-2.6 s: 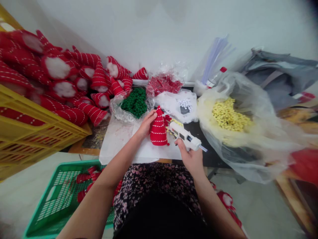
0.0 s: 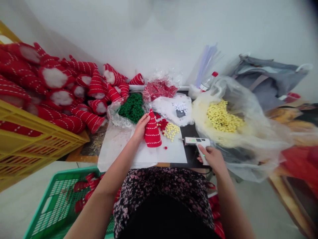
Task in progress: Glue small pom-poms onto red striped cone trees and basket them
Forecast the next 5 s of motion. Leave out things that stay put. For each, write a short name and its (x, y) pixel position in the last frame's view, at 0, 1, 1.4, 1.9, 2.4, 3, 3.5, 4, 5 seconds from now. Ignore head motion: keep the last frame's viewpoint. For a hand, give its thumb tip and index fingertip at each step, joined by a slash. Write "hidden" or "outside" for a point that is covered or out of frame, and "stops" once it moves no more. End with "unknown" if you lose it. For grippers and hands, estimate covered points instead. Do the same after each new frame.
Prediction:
small yellow pom-pom: hidden (162, 132) (161, 133) (157, 134) (152, 136) (146, 134) (145, 135) (146, 135) (148, 137)
left hand: (151, 116)/(150, 117) (154, 117)/(153, 118) (154, 118)/(153, 118) (156, 120)/(156, 120) (157, 120)/(157, 120) (152, 118)/(152, 116) (152, 119)/(152, 118) (152, 119)/(152, 117) (155, 121)/(155, 120)
right hand: (197, 145)/(202, 154) (162, 134)/(163, 134) (164, 133)/(161, 133) (153, 135)/(147, 129) (154, 134)/(150, 133) (165, 132)/(163, 133) (159, 134)/(157, 136) (168, 136)/(168, 139) (157, 125)/(155, 128)

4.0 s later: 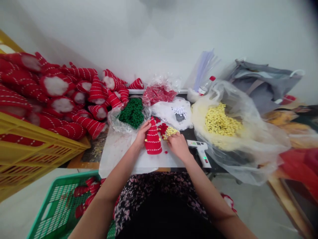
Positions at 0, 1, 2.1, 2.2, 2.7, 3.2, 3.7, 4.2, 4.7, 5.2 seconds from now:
red striped cone tree: (153, 139) (154, 141) (151, 142) (150, 143) (151, 142) (146, 143) (146, 142) (146, 143) stops
small yellow pom-pom: (146, 140) (148, 142) (147, 145) (147, 145) (147, 145) (140, 146) (140, 145) (140, 146) stops
small red pom-pom: (166, 152) (166, 152) hidden hidden hidden hidden (152, 153) hidden hidden hidden
small white pom-pom: hidden hidden hidden hidden hidden hidden hidden hidden (174, 115) (150, 148)
right hand: (168, 141)/(168, 144) (157, 131)/(155, 134) (157, 138)/(155, 137) (153, 139)/(150, 139) (160, 133)/(157, 133) (164, 137)/(160, 139) (153, 151)/(152, 153) (177, 121)/(174, 121) (174, 118)/(173, 118) (150, 147)/(148, 149)

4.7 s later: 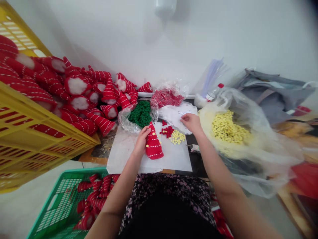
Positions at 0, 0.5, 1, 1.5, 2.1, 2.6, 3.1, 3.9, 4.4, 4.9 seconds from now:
red striped cone tree: (154, 144) (154, 145) (153, 146) (149, 147) (150, 148) (152, 150) (153, 150) (152, 151) (148, 152) (149, 153)
small yellow pom-pom: (148, 146) (149, 147) (146, 149) (142, 150) (144, 150) (146, 152) (147, 153) (146, 153) (139, 153) (141, 155)
small yellow pom-pom: (154, 133) (155, 134) (153, 136) (148, 137) (150, 138) (152, 140) (155, 141) (153, 140) (145, 140) (148, 141)
small white pom-pom: (181, 119) (157, 148) (155, 147) (151, 148) (152, 149) (155, 151) (157, 152) (155, 152) (147, 153) (150, 154)
small green pom-pom: hidden hidden hidden (151, 122) (153, 140) (156, 144) (158, 144) (157, 145) (150, 145) (152, 146)
small green pom-pom: hidden hidden hidden hidden hidden (156, 134) (153, 135) (152, 136) (145, 136) (147, 137)
left hand: (153, 129)/(150, 130) (154, 130)/(151, 131) (151, 131)/(150, 131) (147, 132)/(145, 131) (149, 133)/(147, 131) (151, 134)/(149, 133) (152, 134)/(151, 133) (151, 134)/(149, 134) (145, 134)/(146, 134) (147, 135)/(145, 134)
right hand: (181, 121)/(180, 121) (158, 147)/(156, 148) (160, 124)/(156, 124) (151, 124)/(149, 122) (156, 142)/(151, 143) (157, 135)/(155, 135) (156, 135)/(151, 137) (159, 139)/(159, 142) (195, 129)/(200, 128) (155, 146)/(153, 147)

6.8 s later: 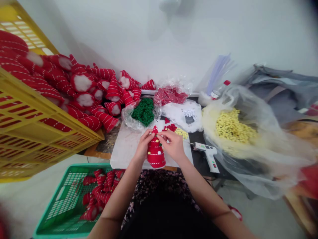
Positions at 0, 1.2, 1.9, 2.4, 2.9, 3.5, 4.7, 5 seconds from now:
red striped cone tree: (156, 151) (131, 164) hidden hidden hidden hidden hidden hidden
red striped cone tree: (106, 119) (106, 119) (106, 119) (103, 116) (141, 132) (155, 137) (166, 144) (166, 143)
white hot glue gun: (208, 152) (208, 152) (208, 152) (214, 149) (217, 150) (203, 144) (193, 145) (191, 145)
small yellow pom-pom: (149, 153) (121, 168) hidden hidden hidden hidden hidden hidden
small yellow pom-pom: (157, 141) (126, 153) hidden hidden hidden hidden hidden hidden
small white pom-pom: (159, 153) (129, 167) hidden hidden hidden hidden hidden hidden
small green pom-pom: (160, 145) (131, 157) hidden hidden hidden hidden hidden hidden
left hand: (156, 134)/(154, 133) (123, 146)/(125, 144) (114, 146)/(113, 139) (107, 119)/(93, 115) (134, 128)/(141, 126) (146, 128)/(160, 129) (169, 155)/(166, 149) (162, 156)/(164, 153)
right hand: (159, 136)/(156, 136) (172, 144)/(172, 147) (208, 154)/(210, 157) (205, 156)/(215, 155) (195, 156)/(196, 153) (180, 150)/(175, 147) unknown

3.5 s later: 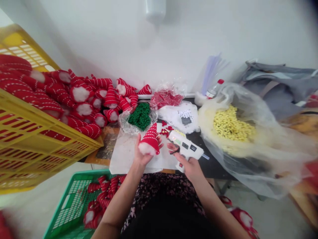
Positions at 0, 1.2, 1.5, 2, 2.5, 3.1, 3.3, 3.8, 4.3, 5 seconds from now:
red striped cone tree: (150, 141) (162, 147) (162, 146) (162, 145) (164, 148) (160, 140) (160, 141) stops
white hot glue gun: (186, 147) (181, 147) (180, 147) (178, 149) (186, 149) (192, 151) (186, 157) (182, 163) (182, 164) (185, 161)
left hand: (141, 132)/(156, 133) (165, 158)/(162, 152) (160, 160)/(161, 156) (161, 156)/(167, 155) (160, 139)/(156, 136) (165, 134)/(158, 131) (165, 133)/(157, 130) (164, 132)/(158, 131) (164, 132)/(158, 130) (161, 130)/(158, 132)

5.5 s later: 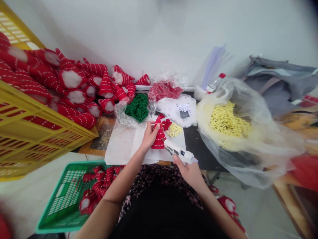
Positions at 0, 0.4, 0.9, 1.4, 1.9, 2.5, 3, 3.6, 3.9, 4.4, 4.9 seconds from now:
white hot glue gun: (179, 152) (180, 152) (186, 149) (185, 149) (187, 153) (177, 157) (183, 158) (179, 151) (180, 152) (187, 149) (184, 150)
right hand: (174, 156)/(173, 161) (174, 156)/(174, 159) (180, 151)/(177, 159) (179, 151)/(177, 159) (180, 156)/(181, 159) (173, 159)/(175, 163) (178, 160)/(179, 164) (174, 155)/(175, 158) (175, 155)/(175, 158) (182, 151)/(178, 159) (178, 151)/(177, 159)

